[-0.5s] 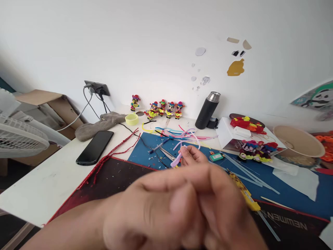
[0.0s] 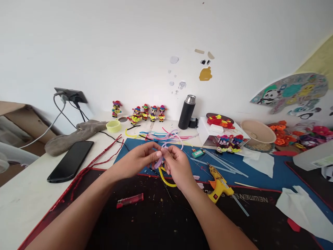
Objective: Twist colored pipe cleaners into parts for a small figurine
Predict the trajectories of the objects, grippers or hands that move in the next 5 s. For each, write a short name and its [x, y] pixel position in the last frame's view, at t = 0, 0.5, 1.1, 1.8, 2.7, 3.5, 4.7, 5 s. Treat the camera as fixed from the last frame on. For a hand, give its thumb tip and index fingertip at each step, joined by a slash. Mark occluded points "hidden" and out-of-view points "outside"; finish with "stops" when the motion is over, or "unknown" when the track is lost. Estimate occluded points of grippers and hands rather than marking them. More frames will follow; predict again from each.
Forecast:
short folded lavender pipe cleaner: [160, 161] [162, 157] [161, 152] [162, 150] [162, 156] [164, 155] [164, 150] [162, 145]
left hand: [165, 154]/[162, 158] [167, 158]/[162, 170] [160, 156]/[153, 165] [165, 151]/[158, 163] [163, 157]/[162, 164] [166, 160]/[165, 166] [166, 151]/[160, 154] [159, 147]/[154, 148]
right hand: [162, 147]/[164, 156] [162, 146]/[163, 155] [161, 148]/[161, 154] [163, 146]/[165, 153] [164, 145]/[167, 155] [167, 143]/[171, 153] [167, 144]/[170, 153] [163, 146]/[163, 150]

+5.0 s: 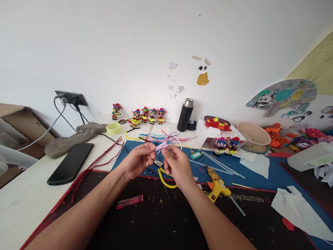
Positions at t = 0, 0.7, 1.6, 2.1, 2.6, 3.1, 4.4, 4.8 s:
short folded lavender pipe cleaner: [161, 147] [163, 149] [163, 150] [159, 151] [159, 155] [159, 156] [153, 165] [157, 155]
left hand: [158, 149]/[154, 150] [160, 153]/[157, 154] [159, 149]/[155, 149] [157, 147]/[155, 148] [159, 151]/[157, 152] [161, 153]/[159, 155] [158, 159]/[157, 162] [160, 149]/[156, 151]
right hand: [163, 148]/[162, 152] [162, 149]/[162, 154] [162, 149]/[162, 154] [159, 151]/[162, 156] [154, 156]/[159, 160] [153, 159]/[159, 162] [148, 165]/[152, 169] [155, 154]/[157, 160]

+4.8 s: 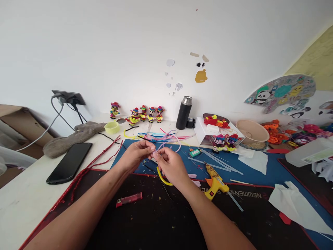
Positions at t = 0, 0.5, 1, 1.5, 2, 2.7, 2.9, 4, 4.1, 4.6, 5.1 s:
left hand: [158, 147]/[154, 150] [159, 148]/[154, 151] [160, 148]/[154, 151] [157, 148]/[156, 151] [159, 147]/[154, 152] [159, 148]/[156, 152] [159, 150]/[160, 149] [159, 149]/[160, 151] [160, 150]/[158, 152] [162, 150]/[160, 152] [162, 153]/[157, 156]
right hand: [153, 153]/[156, 158] [156, 154]/[156, 158] [157, 154]/[155, 159] [154, 151]/[156, 161] [156, 153]/[155, 160] [157, 149]/[159, 161] [161, 146]/[163, 159] [158, 148]/[161, 161] [157, 149]/[161, 162] [160, 147]/[164, 161] [159, 147]/[161, 161]

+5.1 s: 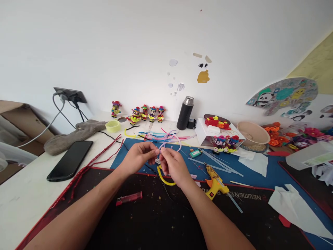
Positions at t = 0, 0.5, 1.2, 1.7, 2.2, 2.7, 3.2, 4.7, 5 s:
left hand: [163, 153]/[158, 155] [163, 152]/[160, 159] [165, 150]/[154, 160] [165, 150]/[154, 161] [164, 149]/[153, 161] [165, 148]/[154, 161] [164, 149]/[157, 158] [157, 141]/[156, 149] [157, 141]/[155, 149]
right hand: [161, 147]/[161, 160] [164, 147]/[167, 161] [163, 147]/[167, 162] [163, 145]/[167, 162] [162, 145]/[168, 162] [161, 146]/[166, 161] [164, 144]/[168, 160] [163, 145]/[166, 161] [163, 145]/[166, 161]

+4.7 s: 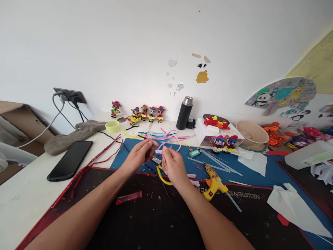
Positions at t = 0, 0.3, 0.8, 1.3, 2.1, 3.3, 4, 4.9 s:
left hand: [156, 141]/[155, 149] [156, 141]/[155, 149] [157, 142]/[158, 148] [162, 149]/[153, 160] [159, 145]/[154, 156] [161, 150]/[153, 159] [161, 152]/[158, 159] [162, 150]/[154, 160]

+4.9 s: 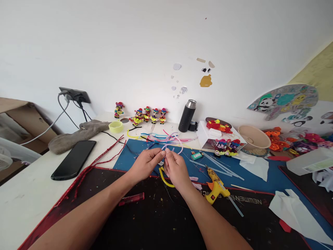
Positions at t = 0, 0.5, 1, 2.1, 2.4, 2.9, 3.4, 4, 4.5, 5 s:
short folded lavender pipe cleaner: [164, 152] [164, 153] [162, 155] [164, 153] [164, 154] [163, 153] [163, 152] [157, 144] [177, 154] [193, 168]
left hand: [166, 152]/[157, 162] [166, 155]/[162, 157] [166, 155]/[160, 161] [164, 152]/[161, 159] [164, 153]/[161, 159] [164, 151]/[154, 160] [165, 150]/[155, 160] [158, 143]/[154, 149] [177, 153]/[175, 153] [190, 169]/[194, 169]
right hand: [167, 148]/[168, 163] [169, 146]/[169, 161] [166, 147]/[165, 162] [168, 147]/[169, 162] [167, 146]/[169, 162] [166, 148]/[167, 163] [166, 147]/[167, 163] [163, 150]/[163, 166] [135, 183]/[141, 190] [134, 191]/[133, 190]

